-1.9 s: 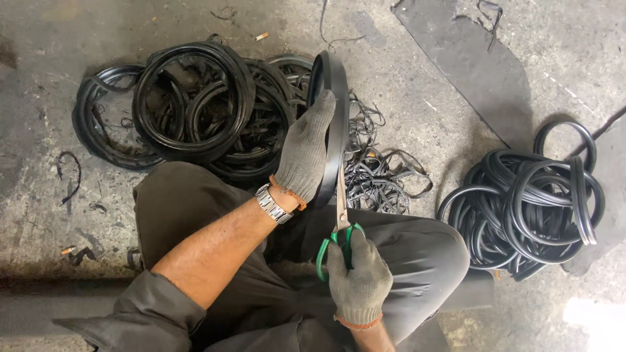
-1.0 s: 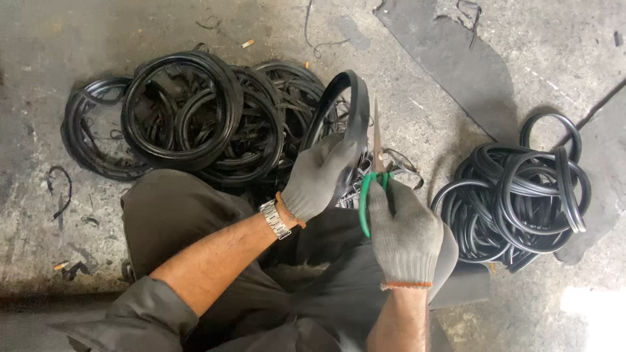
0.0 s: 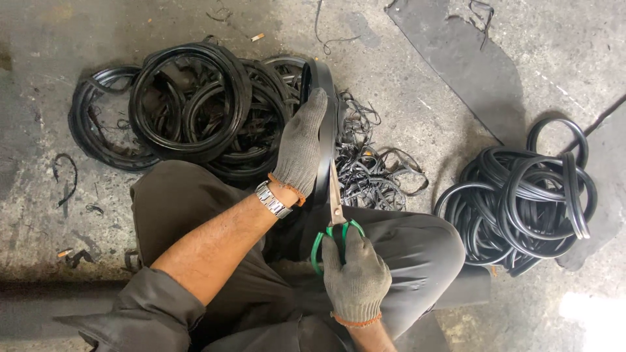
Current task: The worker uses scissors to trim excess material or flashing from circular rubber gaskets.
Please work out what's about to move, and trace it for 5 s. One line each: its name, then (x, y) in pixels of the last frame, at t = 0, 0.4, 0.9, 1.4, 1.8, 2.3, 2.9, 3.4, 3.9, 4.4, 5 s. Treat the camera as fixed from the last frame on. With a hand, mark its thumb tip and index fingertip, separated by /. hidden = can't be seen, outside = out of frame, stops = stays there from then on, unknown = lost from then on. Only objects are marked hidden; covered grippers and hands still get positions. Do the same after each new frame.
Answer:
green-handled scissors: (337, 221) (338, 210) (347, 182) (398, 154) (396, 140) (422, 146) (454, 134) (444, 125) (429, 129) (451, 146) (423, 147)
black rubber gasket: (320, 135) (319, 128) (321, 118) (340, 131) (325, 142) (321, 104) (324, 98) (325, 85) (305, 88) (310, 89) (338, 135)
left hand: (320, 103)/(330, 98) (322, 104)/(333, 101) (335, 120)/(337, 122) (344, 133)/(349, 136) (355, 149)/(340, 131) (312, 87)/(321, 105) (236, 18)/(288, 51) (248, 18)/(291, 50) (227, 4)/(273, 39) (237, 12)/(262, 35) (352, 144)/(345, 121)
right hand: (326, 237)/(348, 228) (328, 224)/(346, 219) (338, 196)/(355, 203) (393, 160)/(403, 162) (388, 147)/(402, 148) (402, 137)/(402, 160) (456, 141)/(417, 144) (432, 131)/(421, 124) (414, 139)/(408, 136) (432, 164)/(420, 149) (425, 146)/(413, 151)

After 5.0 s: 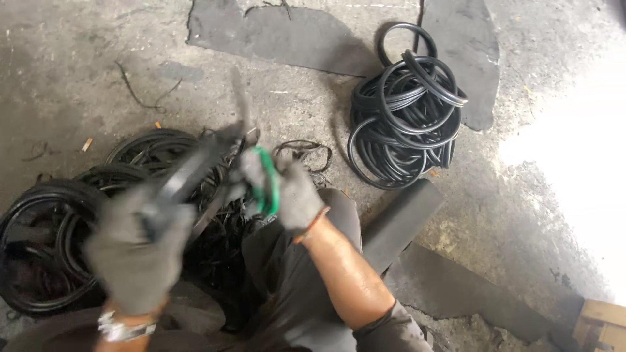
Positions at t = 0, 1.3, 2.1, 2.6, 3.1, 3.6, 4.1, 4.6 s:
green-handled scissors: (256, 152) (377, 281) (258, 136) (190, 158) (180, 180) (210, 213) (203, 214) (214, 192)
black rubber gasket: (196, 186) (405, 236) stops
black rubber gasket: (54, 246) (54, 246) (54, 246) (54, 246) outside outside outside outside
left hand: (181, 202)/(159, 190) (220, 241)/(203, 225) (163, 236)/(153, 246) (179, 243)/(167, 238) (52, 167)/(77, 187) outside outside outside
right hand: (252, 153)/(256, 159) (388, 277)/(396, 274) (243, 151)/(253, 150) (177, 178)/(209, 169) (176, 188)/(206, 189) (202, 214)/(229, 203) (201, 226)/(223, 217) (206, 206)/(233, 202)

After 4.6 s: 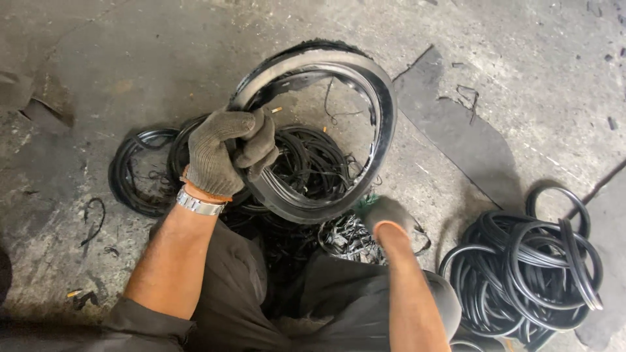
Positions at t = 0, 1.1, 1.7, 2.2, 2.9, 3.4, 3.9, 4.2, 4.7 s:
green-handled scissors: (366, 201) (420, 178) (383, 166) (564, 252) (600, 299) (462, 206) (551, 195) (481, 199) (367, 190)
black rubber gasket: (313, 131) (383, 169) (334, 177) (307, 130) (329, 141) (374, 171) (447, 143) (383, 137) (397, 169)
thin rubber flashing strip: hidden hidden hidden (450, 236) (484, 268) hidden hidden hidden hidden
left hand: (244, 115)/(247, 134) (368, 191)/(351, 177) (349, 139)/(330, 139) (228, 59)/(234, 77) (270, 85)/(275, 106) (358, 121)/(358, 108) (362, 141)/(358, 145) (360, 120)/(356, 131) (370, 147)/(375, 150)
right hand: (355, 207)/(370, 218) (384, 173)/(392, 165) (366, 165)/(373, 172) (533, 255)/(537, 256) (575, 300)/(589, 295) (440, 192)/(450, 182) (539, 183)/(518, 178) (454, 188)/(454, 186) (335, 202)/(341, 185)

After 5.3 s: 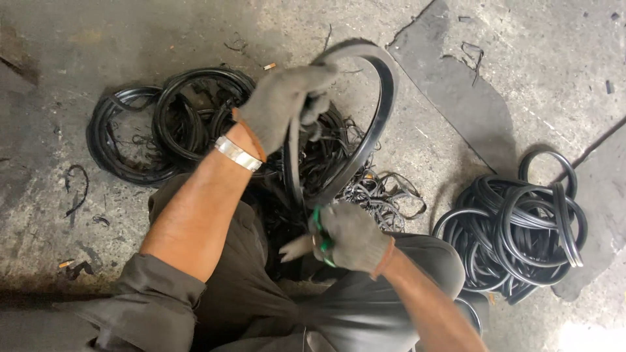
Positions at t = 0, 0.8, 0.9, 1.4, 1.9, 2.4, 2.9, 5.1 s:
green-handled scissors: (315, 241) (411, 176) (400, 167) (409, 135) (404, 136) (615, 208) outside hidden
black rubber gasket: (340, 132) (297, 108) (309, 116) (322, 154) (351, 152) (483, 173) (567, 215) (481, 211)
thin rubber flashing strip: hidden hidden hidden hidden (303, 147) (225, 135) (322, 154) hidden
left hand: (329, 71)/(327, 99) (297, 36)/(326, 89) (316, 52)/(346, 91) (339, 117)/(345, 144) (301, 62)/(299, 71) (41, 33)/(56, 9) (229, 72)/(231, 69) (385, 144)/(401, 108)
right hand: (316, 235)/(325, 231) (393, 187)/(409, 193) (379, 179)/(387, 178) (387, 136)/(391, 137) (379, 152)/(378, 150) (611, 225)/(587, 223) outside unknown

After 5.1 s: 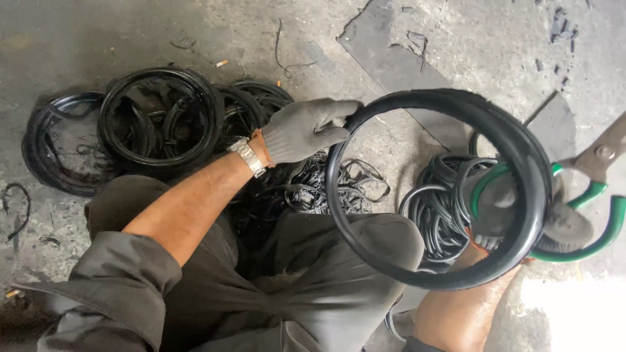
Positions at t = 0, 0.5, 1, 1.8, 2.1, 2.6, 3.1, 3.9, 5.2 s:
green-handled scissors: hidden hidden hidden (451, 208) (396, 163) (373, 168) (373, 169) (370, 206) (363, 238)
black rubber gasket: (439, 189) (530, 208) (602, 223) (368, 186) (332, 198) (334, 206) (333, 208) (314, 216) (270, 141)
left hand: (347, 135)/(359, 100) (297, 152)/(291, 155) (231, 188)/(233, 182) (341, 109)/(336, 110) (343, 142)/(348, 116) (352, 159)/(348, 151) (360, 146)/(352, 145) (305, 92)/(295, 90) (259, 116)/(297, 97)

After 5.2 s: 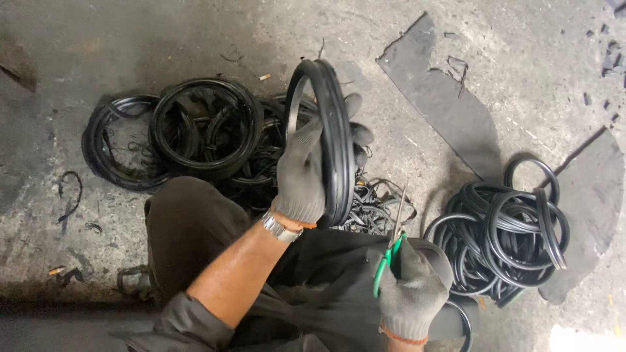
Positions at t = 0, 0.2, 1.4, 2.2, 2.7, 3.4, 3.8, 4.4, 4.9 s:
green-handled scissors: (393, 245) (385, 242) (345, 249) (346, 219) (371, 188) (372, 256) (350, 254) (347, 243) (341, 220)
black rubber gasket: (320, 143) (309, 161) (291, 166) (296, 162) (306, 162) (293, 165) (291, 169) (289, 166) (287, 160)
left hand: (315, 118)/(349, 104) (281, 120)/(329, 125) (282, 128)/(320, 115) (297, 138)/(332, 135) (317, 153)/(353, 150) (278, 132)/(317, 109) (283, 129)/(323, 108) (279, 129)/(319, 108) (287, 132)/(326, 121)
right hand: (374, 251)/(394, 237) (371, 257)/(390, 238) (335, 264)/(360, 252) (334, 236)/(361, 228) (370, 199)/(381, 197) (379, 272)/(376, 257) (343, 269)/(360, 256) (338, 257)/(362, 246) (333, 237)/(355, 226)

